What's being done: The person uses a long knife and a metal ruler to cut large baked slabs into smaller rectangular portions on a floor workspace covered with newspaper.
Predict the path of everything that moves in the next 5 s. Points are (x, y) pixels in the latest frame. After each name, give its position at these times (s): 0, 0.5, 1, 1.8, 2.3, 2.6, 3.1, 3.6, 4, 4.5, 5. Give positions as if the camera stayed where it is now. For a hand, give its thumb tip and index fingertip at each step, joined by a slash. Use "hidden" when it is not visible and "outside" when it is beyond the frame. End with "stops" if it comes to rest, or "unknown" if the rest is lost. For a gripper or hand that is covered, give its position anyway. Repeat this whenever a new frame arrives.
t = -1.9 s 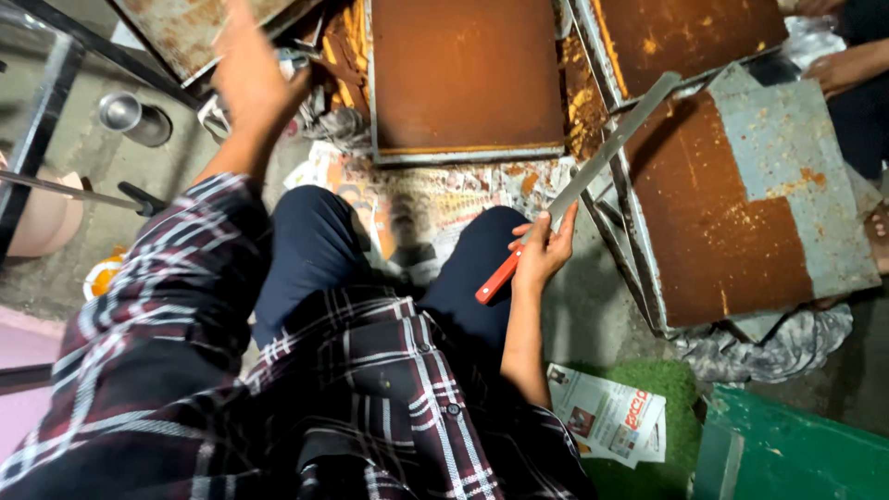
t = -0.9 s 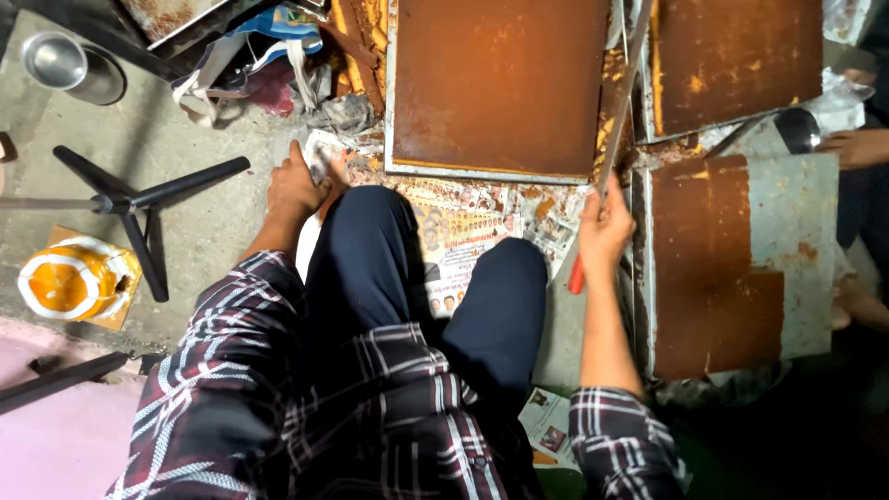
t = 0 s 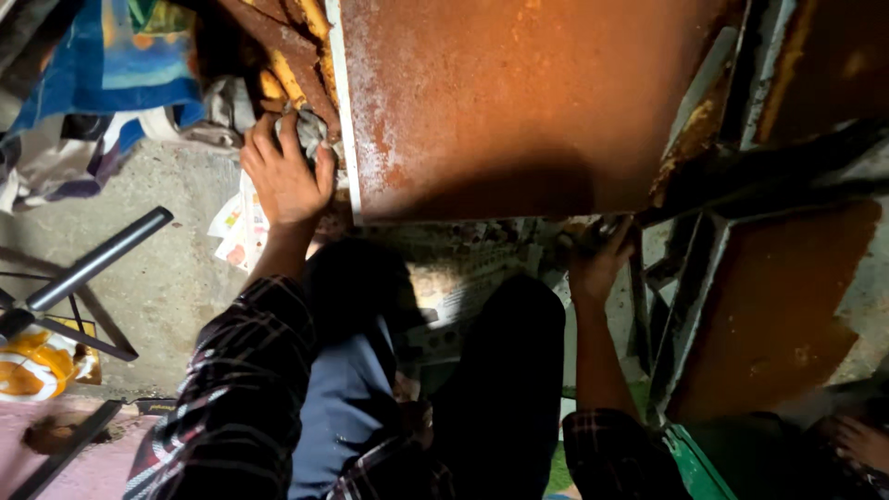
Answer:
long knife with red handle: (667, 164) (697, 142) (705, 103) (659, 152) (660, 155) (671, 175) (650, 193) (645, 210) (647, 194) (666, 188) (666, 188)
left hand: (326, 147)/(290, 113) (335, 133)/(299, 93) (345, 141)/(302, 101) (326, 126)/(286, 88) (312, 131)/(270, 92) (305, 127)/(259, 90) (357, 119)/(330, 98) (303, 69)/(299, 72) (190, 65)/(183, 61) (152, 121)/(107, 115) (297, 51)/(277, 18)
right hand: (579, 246)/(635, 217) (590, 225)/(645, 219) (585, 206)/(637, 183) (585, 220)/(621, 191) (556, 232)/(631, 200) (574, 241)/(645, 217) (605, 242)/(640, 228) (603, 270)/(634, 253) (606, 268)/(636, 256) (438, 269)/(446, 246) (632, 156)/(677, 112)

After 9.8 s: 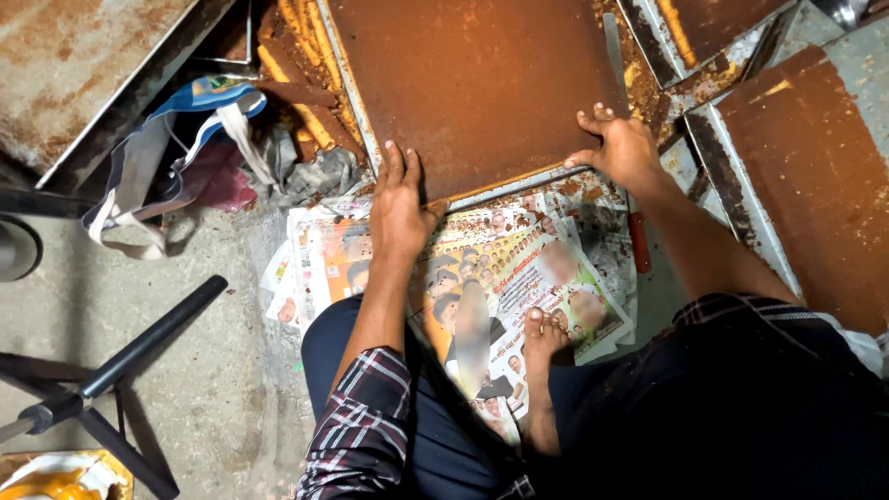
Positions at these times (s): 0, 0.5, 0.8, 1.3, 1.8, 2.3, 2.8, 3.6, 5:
long knife with red handle: (626, 142) (626, 142) (626, 142) (647, 126) (644, 138) (636, 114) (467, 100) (442, 84) (440, 94)
left hand: (443, 208)/(408, 150) (447, 200)/(407, 144) (450, 195)/(408, 144) (416, 145)/(384, 126) (432, 158)/(392, 129) (423, 171)/(390, 142) (418, 164)/(390, 139) (416, 167)/(392, 142) (414, 170)/(390, 148)
right hand: (569, 166)/(581, 114) (569, 159)/(580, 103) (567, 152)/(576, 106) (642, 161)/(649, 143) (648, 188)/(661, 163) (630, 174)/(629, 163) (477, 151)/(486, 114) (450, 127)/(450, 88) (452, 134)/(449, 89)

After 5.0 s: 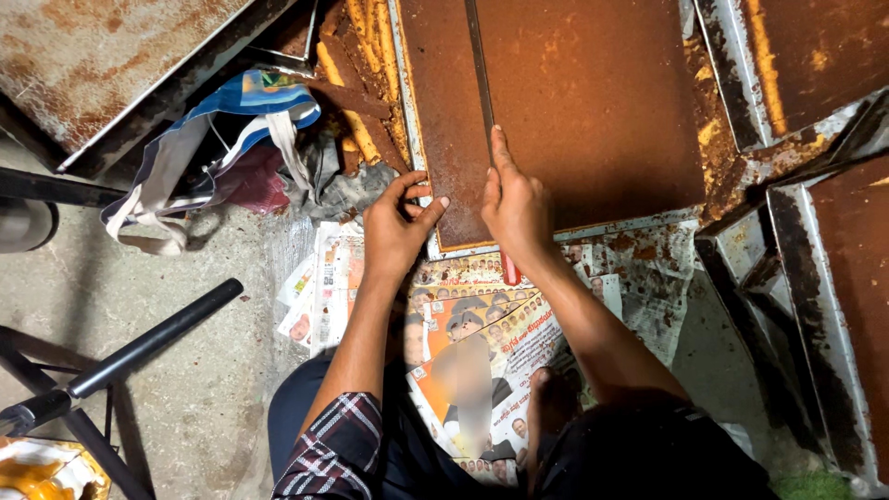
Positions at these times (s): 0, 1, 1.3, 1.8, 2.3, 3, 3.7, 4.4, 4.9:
left hand: (444, 205)/(422, 175) (465, 233)/(429, 168) (464, 232)/(429, 168) (474, 233)/(430, 163) stops

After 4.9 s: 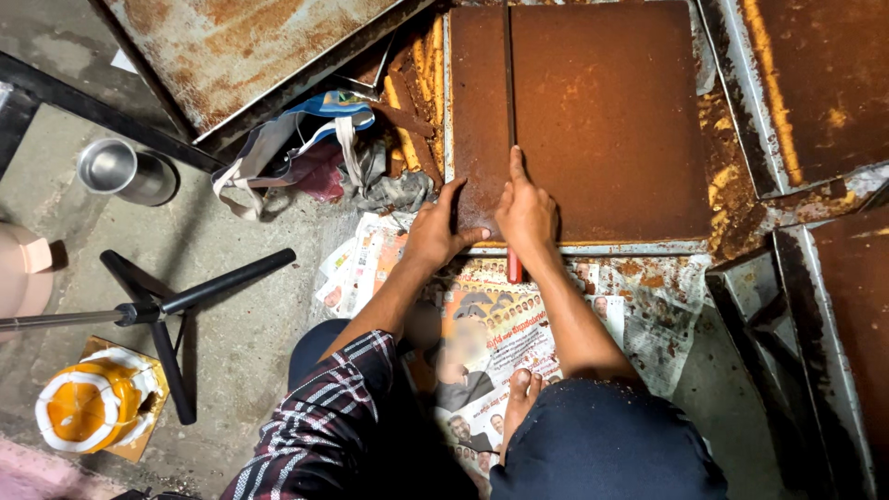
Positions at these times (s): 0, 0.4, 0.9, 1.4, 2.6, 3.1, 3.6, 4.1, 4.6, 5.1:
right hand: (512, 191)/(523, 146) (511, 191)/(521, 145) (514, 189)/(524, 145) (510, 180)/(521, 136) (503, 174)/(515, 136) (502, 174)/(515, 138) (502, 187)/(512, 138) stops

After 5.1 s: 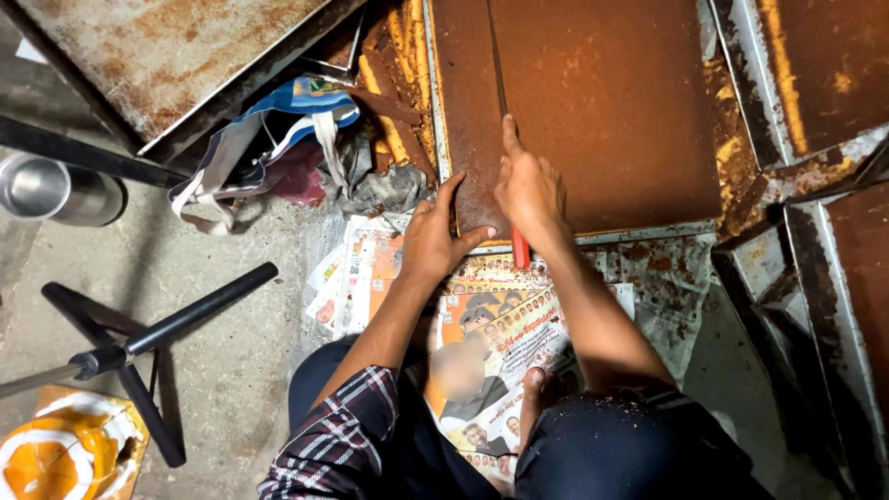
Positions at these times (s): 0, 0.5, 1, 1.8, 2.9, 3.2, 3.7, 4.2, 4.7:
long knife with red handle: (504, 118) (505, 125) (502, 148) (502, 161) (507, 181) (506, 181) (517, 186) (522, 179) (506, 151)
right hand: (505, 166)/(512, 118) (504, 176)/(513, 126) (502, 218)/(513, 188) (503, 223)/(512, 200) (504, 268)/(518, 236) (508, 267)/(515, 243) (526, 262)/(527, 244) (512, 265)/(524, 232) (498, 228)/(518, 190)

